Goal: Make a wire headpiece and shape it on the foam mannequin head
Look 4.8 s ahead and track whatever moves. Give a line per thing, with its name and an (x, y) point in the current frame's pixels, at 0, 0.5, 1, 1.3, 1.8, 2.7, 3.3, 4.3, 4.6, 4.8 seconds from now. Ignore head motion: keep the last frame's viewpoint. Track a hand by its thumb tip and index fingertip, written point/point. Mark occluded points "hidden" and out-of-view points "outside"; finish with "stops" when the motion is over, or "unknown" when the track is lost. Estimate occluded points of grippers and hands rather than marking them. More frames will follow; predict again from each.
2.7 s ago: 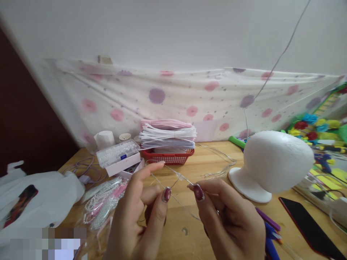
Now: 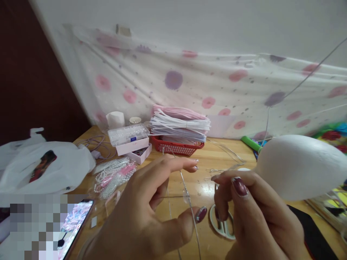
thin silver wire with clear bead: (186, 196) (186, 195) (187, 195) (186, 195) (185, 178) (190, 178) (194, 181) (190, 178) (189, 164) (196, 164)
left hand: (183, 201)/(185, 166) (182, 201)/(182, 165) (183, 200)/(185, 166) (183, 200)/(185, 166) (170, 180)/(179, 155) unknown
right hand: (221, 177)/(206, 183) (209, 179)/(204, 181) (211, 180)/(204, 177) (209, 179)/(202, 181) (179, 205)/(182, 209) (186, 190)/(188, 180) (188, 188)/(188, 195) (187, 190)/(186, 199) (195, 178)/(193, 188) (202, 173)/(199, 185)

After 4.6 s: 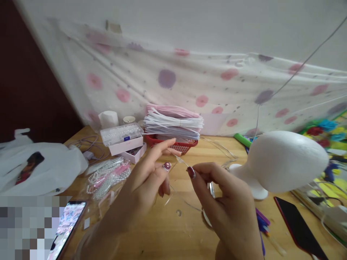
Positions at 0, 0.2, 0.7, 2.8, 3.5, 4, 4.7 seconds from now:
thin silver wire with clear bead: (179, 160) (185, 161) (194, 161) (193, 181) (173, 164) (157, 142) (142, 136)
left hand: (158, 162)/(165, 141) (159, 160)/(167, 144) (168, 159)/(175, 172) (174, 198)/(187, 203) (167, 156)/(164, 177) (143, 139)/(139, 155) (131, 135)/(119, 136)
right hand: (185, 173)/(183, 183) (191, 169)/(189, 180) (199, 159)/(195, 165) (188, 181)/(188, 190) (176, 168)/(177, 175) (200, 154)/(201, 158) (196, 150)/(189, 161)

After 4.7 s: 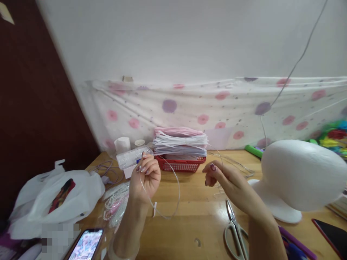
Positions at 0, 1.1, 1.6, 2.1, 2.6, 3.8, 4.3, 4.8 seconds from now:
thin silver wire with clear bead: (152, 157) (161, 169) (179, 176) (178, 186) (179, 193) (177, 178) (185, 175) (195, 200)
white-handled scissors: (234, 230) (234, 230) (234, 230) (234, 230) (234, 230) (234, 230) (240, 233) outside
left hand: (142, 157)/(133, 159) (152, 164)/(147, 179) (163, 163)/(173, 187) (168, 172)/(171, 195) (171, 180)/(171, 205) (169, 177)/(166, 186) (169, 178)/(169, 184) (181, 191)/(178, 204)
right hand: (200, 166)/(196, 178) (192, 180)/(189, 175) (188, 184)/(187, 193) (189, 193)/(187, 200) (190, 197)/(182, 204) (220, 206)/(228, 223) (230, 237)/(235, 247) outside

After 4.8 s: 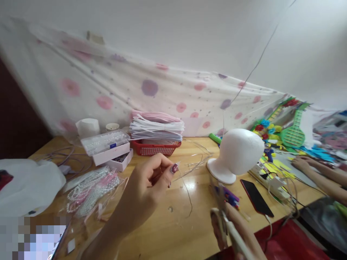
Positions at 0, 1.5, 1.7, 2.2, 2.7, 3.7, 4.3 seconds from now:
thin silver wire with clear bead: (178, 172) (195, 187) (195, 186) (189, 180) (194, 199) (198, 206) (199, 207)
white-handled scissors: (225, 220) (220, 232) (220, 231) (230, 247) (262, 242) (263, 243) (264, 246)
left hand: (167, 166)/(163, 178) (182, 188)/(186, 192) (181, 187)/(185, 192) (171, 178)/(179, 182) (172, 194)/(186, 200) (178, 201)/(189, 207) (179, 200)/(189, 206)
right hand: (225, 257)/(204, 224) (201, 258)/(211, 249) (196, 249)/(210, 247) outside/(222, 259) outside/(261, 245) outside/(269, 256) outside/(270, 256)

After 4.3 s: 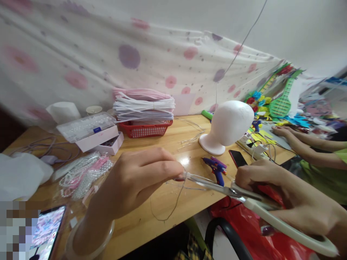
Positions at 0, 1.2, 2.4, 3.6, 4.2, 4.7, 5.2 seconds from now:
thin silver wire with clear bead: (185, 176) (185, 174) (155, 136) (165, 146) (136, 128) (147, 127) (169, 143)
white-handled scissors: (244, 199) (243, 197) hidden (183, 171) stops
left hand: (165, 172)/(176, 176) (165, 171)/(177, 176) (136, 142)/(143, 141) (150, 152)/(153, 158) (118, 124)/(122, 132) (139, 130)/(139, 126) (160, 141)/(156, 138)
right hand: (240, 222)/(248, 205) (237, 213)/(239, 204) unknown

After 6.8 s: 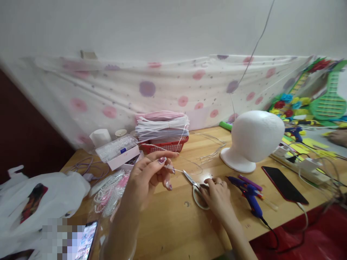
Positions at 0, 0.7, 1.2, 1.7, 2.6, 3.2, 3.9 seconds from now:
thin silver wire with clear bead: (169, 166) (188, 179) (189, 192) (194, 206) (196, 201) (197, 200) (201, 202)
white-handled scissors: (198, 189) (224, 203) (234, 215) (260, 244) (255, 240) stops
left hand: (158, 159)/(166, 154) (177, 169)/(191, 172) (162, 162)/(193, 184) (166, 166)/(203, 192) (170, 167)/(204, 190) (170, 166)/(203, 187) (172, 167)/(206, 186)
right hand: (193, 187)/(195, 189) (211, 201)/(220, 212) unknown

